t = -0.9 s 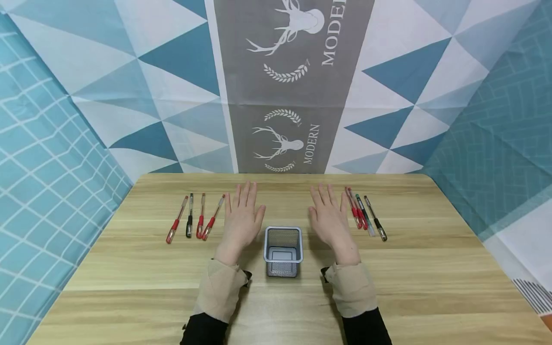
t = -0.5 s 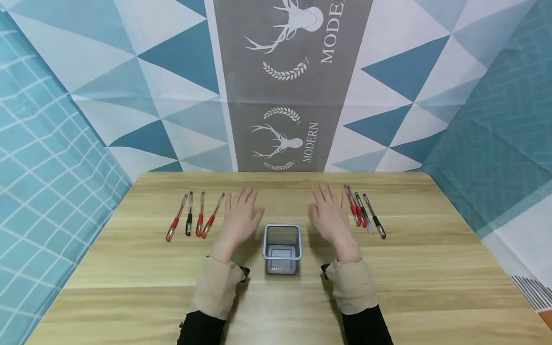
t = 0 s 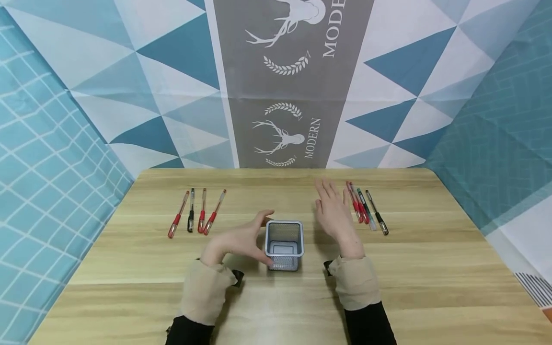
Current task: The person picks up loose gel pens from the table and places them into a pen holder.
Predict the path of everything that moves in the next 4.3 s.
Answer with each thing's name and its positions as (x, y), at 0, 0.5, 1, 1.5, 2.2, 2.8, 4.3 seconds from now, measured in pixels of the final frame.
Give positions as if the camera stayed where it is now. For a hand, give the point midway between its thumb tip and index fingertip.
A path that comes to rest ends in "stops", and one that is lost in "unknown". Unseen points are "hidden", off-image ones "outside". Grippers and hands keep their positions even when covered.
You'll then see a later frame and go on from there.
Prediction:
black gel pen: (378, 214) (378, 214) (378, 214) (378, 214) (374, 215) (376, 212) (382, 192)
right hand: (313, 191) (341, 193) (375, 199) (388, 223) (384, 232) (388, 229) (400, 179)

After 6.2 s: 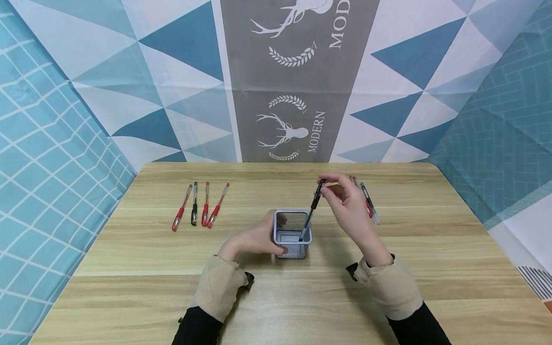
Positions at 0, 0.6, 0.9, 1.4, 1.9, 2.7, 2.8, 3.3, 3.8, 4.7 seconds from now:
black gel pen: (311, 210) (303, 216) stops
right hand: (317, 183) (301, 197) (297, 204) (298, 202) (298, 203) (311, 197) (321, 192) (365, 188) (371, 212) (373, 223)

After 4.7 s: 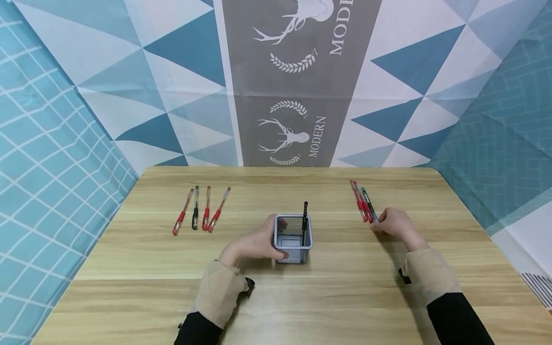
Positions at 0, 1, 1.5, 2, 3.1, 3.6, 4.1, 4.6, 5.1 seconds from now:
green pen with clear cap: (371, 207) (378, 194) (379, 197) (372, 189) (340, 199) (314, 210) (300, 226) stops
right hand: (374, 228) (387, 198) (383, 184) (375, 174) (345, 178) (317, 190) (295, 210) (293, 216) (292, 218)

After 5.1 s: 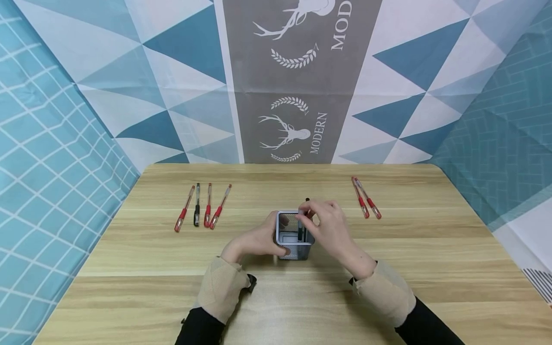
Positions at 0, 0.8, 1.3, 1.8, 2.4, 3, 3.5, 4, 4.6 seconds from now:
right hand: (294, 214) (295, 209) (295, 207) (315, 198) (362, 188) (373, 209) (373, 212) (378, 213) (382, 208)

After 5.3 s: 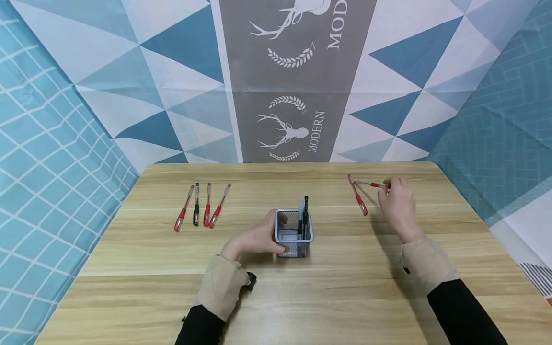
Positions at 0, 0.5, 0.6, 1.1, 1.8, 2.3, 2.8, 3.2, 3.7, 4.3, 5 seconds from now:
red gel pen: (372, 184) (375, 182) (375, 180) (357, 187) (338, 189) (313, 199) (298, 211) (296, 220) stops
right hand: (383, 187) (379, 176) (378, 175) (363, 169) (346, 167) (318, 173) (295, 189) (290, 200) (288, 203) stops

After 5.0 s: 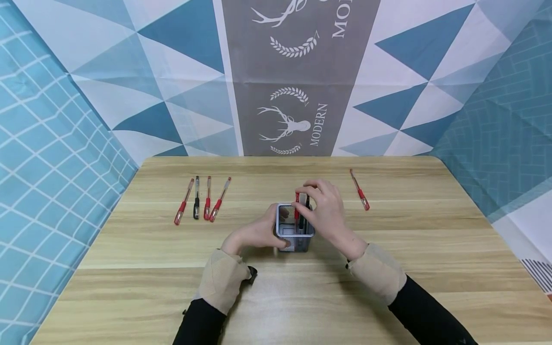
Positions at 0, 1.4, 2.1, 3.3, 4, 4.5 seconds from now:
red gel pen: (360, 191) (360, 191) (359, 190) (366, 185) (373, 177) (369, 177)
right hand: (290, 198) (363, 177) (362, 204) (373, 197) (384, 170) (380, 160)

